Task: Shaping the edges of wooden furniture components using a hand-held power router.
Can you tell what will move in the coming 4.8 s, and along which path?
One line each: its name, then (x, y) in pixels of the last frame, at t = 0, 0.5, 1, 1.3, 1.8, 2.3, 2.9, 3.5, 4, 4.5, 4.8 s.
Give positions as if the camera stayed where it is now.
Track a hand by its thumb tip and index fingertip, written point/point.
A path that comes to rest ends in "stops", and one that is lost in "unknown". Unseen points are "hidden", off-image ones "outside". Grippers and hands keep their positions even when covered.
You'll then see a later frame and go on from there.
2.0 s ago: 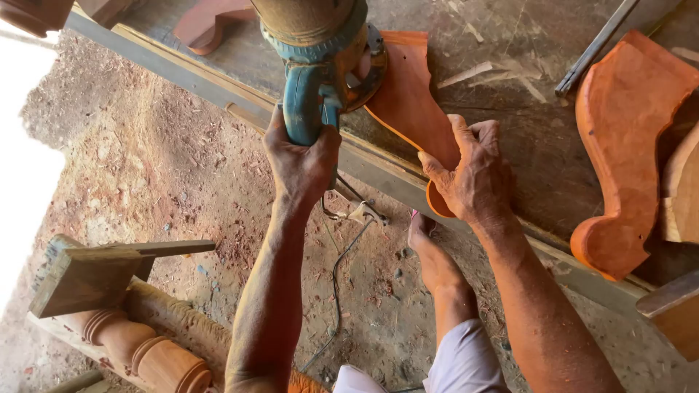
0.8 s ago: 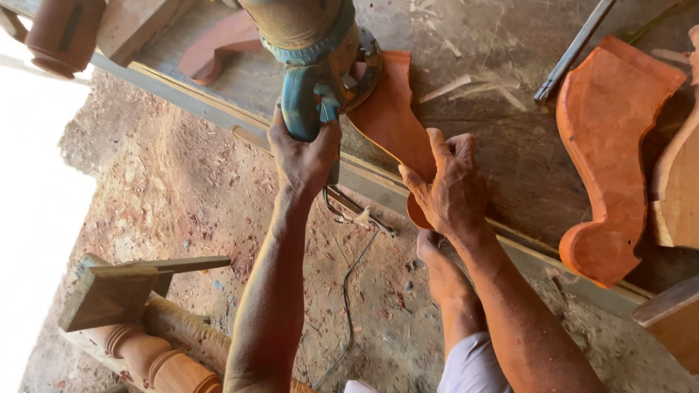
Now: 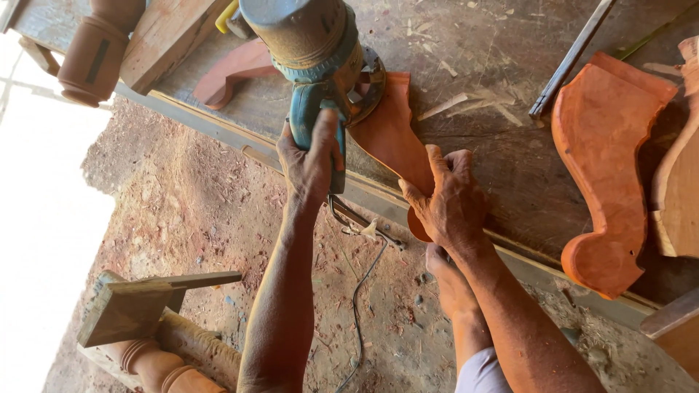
teal and grey power router: (319, 68) (318, 65) (320, 67) (318, 66) (321, 71) (324, 72) (328, 63) (331, 60) (328, 66) stops
left hand: (328, 113)/(327, 111) (334, 137)/(326, 112) (337, 141)/(328, 115) (335, 142)/(328, 115) (338, 145)/(328, 119) (338, 146)/(332, 121) (340, 137)/(333, 112) (344, 128)/(337, 107) (344, 137)/(336, 113) stops

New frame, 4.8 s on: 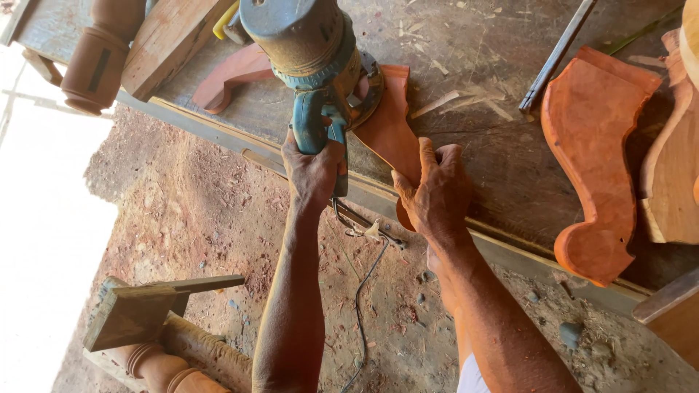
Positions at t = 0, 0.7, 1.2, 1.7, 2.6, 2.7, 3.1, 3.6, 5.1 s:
teal and grey power router: (317, 72) (318, 78) (314, 80) (314, 79) (315, 87) (314, 88) (315, 96) (313, 100) (312, 107)
curved orange wooden furniture leg: (393, 142) (389, 142) (379, 138) (370, 135) (364, 152) stops
left hand: (336, 144)/(328, 121) (336, 146)/(328, 124) (337, 147)/(328, 125) (336, 147)/(324, 124) (331, 156)/(325, 133) (331, 157)/(323, 134) (332, 161)/(326, 137) (329, 169)/(322, 144) (329, 177)/(322, 154)
right hand: (393, 177)/(423, 139) (384, 180)/(416, 141) (374, 173)/(408, 138) (359, 168)/(389, 140) (370, 203)/(400, 97) (370, 201)/(400, 97) (370, 193)/(403, 96) (365, 194)/(392, 90) (374, 155)/(396, 94)

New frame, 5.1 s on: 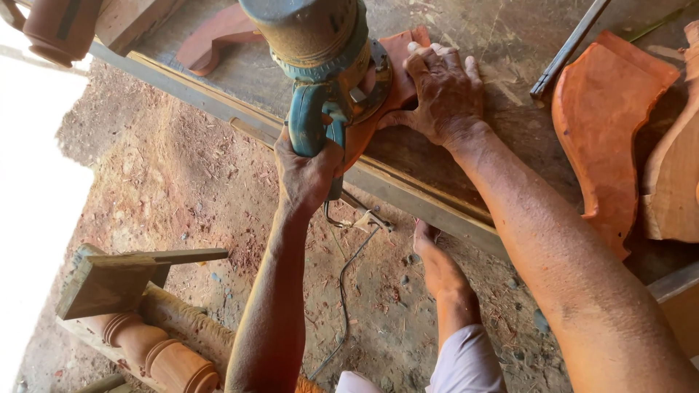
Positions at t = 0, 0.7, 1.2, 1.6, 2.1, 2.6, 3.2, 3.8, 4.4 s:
teal and grey power router: (323, 66) (323, 73) (322, 77) (323, 76) (315, 79) (301, 82) (309, 90) (300, 99) (290, 103)
curved orange wooden furniture leg: (371, 118) (377, 111) (386, 105) (391, 97) (395, 89) (388, 84) stops
left hand: (336, 145)/(331, 120) (334, 154)/(329, 126) (330, 160)/(326, 133) (330, 159)/(327, 131) (324, 160)/(317, 132) (310, 163)/(305, 135) (315, 174)/(314, 147) (310, 184)/(308, 156) (298, 197)/(297, 169)
right hand: (382, 127)/(412, 60) (390, 125)/(404, 45) (384, 127)/(395, 40) (388, 124)/(410, 37) (392, 124)/(419, 39) (394, 127)/(423, 44) (387, 119)/(415, 35) stops

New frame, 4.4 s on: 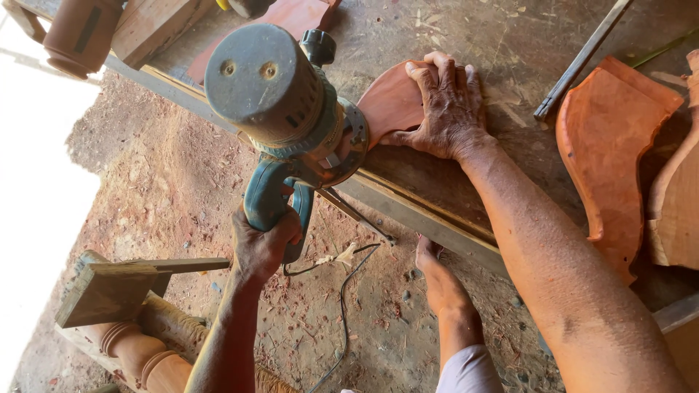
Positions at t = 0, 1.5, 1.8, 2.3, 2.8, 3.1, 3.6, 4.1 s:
teal and grey power router: (287, 127) (282, 120) (281, 118) (281, 113) (284, 106) (287, 103) (282, 102) (289, 98)
curved orange wooden furniture leg: (386, 108) (384, 105) (383, 106) (384, 110) (387, 119) (391, 123) (383, 128) (385, 137)
left hand: (294, 219)/(293, 190) (279, 197)/(278, 172) (279, 196)/(275, 169) (281, 184)/(278, 161) (285, 176)/(279, 150) (290, 172)/(283, 148) (287, 174)/(280, 150) (292, 167)/(287, 144)
right hand: (386, 145)/(412, 63) (398, 169)/(428, 102) (418, 193)/(445, 140) (409, 178)/(443, 121) (396, 152)/(434, 93) (397, 149)/(437, 90) (394, 157)/(421, 83) (392, 167)/(428, 95)

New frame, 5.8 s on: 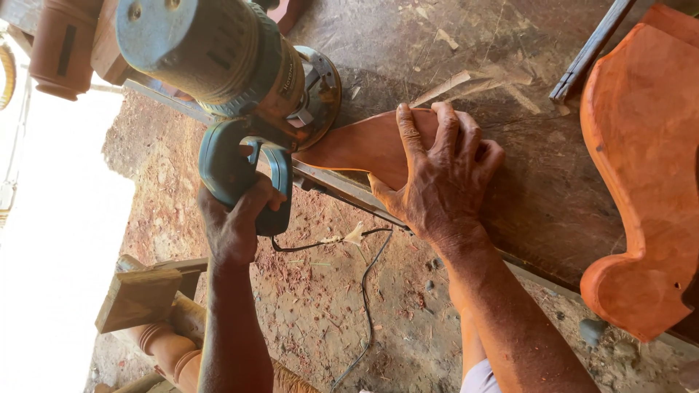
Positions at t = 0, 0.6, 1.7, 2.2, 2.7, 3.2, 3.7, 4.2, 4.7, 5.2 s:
teal and grey power router: (237, 93) (239, 94) (246, 74) (235, 77) (241, 70) (228, 105) (223, 119) (220, 130) (216, 138) (218, 140)
curved orange wooden furniture leg: (365, 146) (364, 149) (368, 142) (362, 151) (353, 142) (347, 175) (353, 182) stops
left hand: (263, 182)/(252, 152) (267, 175)/(252, 154) (271, 156)/(260, 131) (261, 165)/(249, 143) (267, 153)/(253, 129) (259, 196)/(247, 169) (263, 207)/(247, 184) (270, 213)/(251, 192) (271, 222)/(251, 199) (274, 219)/(254, 202)
right hand: (371, 183)/(403, 108) (372, 185)/(405, 109) (372, 178)/(419, 104) (360, 184)/(397, 118) (361, 174)/(383, 108) (349, 206)/(379, 148) (357, 221)/(377, 157) stops

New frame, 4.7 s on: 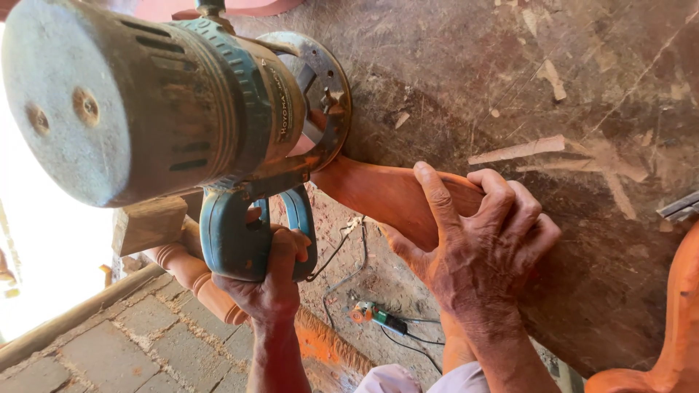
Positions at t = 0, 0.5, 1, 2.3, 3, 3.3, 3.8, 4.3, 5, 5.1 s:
teal and grey power router: (202, 122) (206, 124) (203, 129) (200, 134) (203, 139) (207, 142) (213, 138) (215, 131) (223, 126) (223, 127)
left hand: (284, 236)/(258, 208) (288, 233)/(263, 208) (287, 235)/(262, 212) (287, 240)/(259, 216) (297, 238)/(268, 217) (301, 237)/(273, 216) (309, 236)/(281, 214) (311, 238)/(279, 212) (299, 238)/(273, 210) (296, 238)/(270, 210)
right hand: (389, 235)/(422, 170) (387, 232)/(427, 169) (390, 234)/(428, 171) (393, 237)/(432, 171) (392, 235)/(432, 170) (395, 233)/(431, 172) (395, 229)/(436, 168) (396, 233)/(435, 165) stops

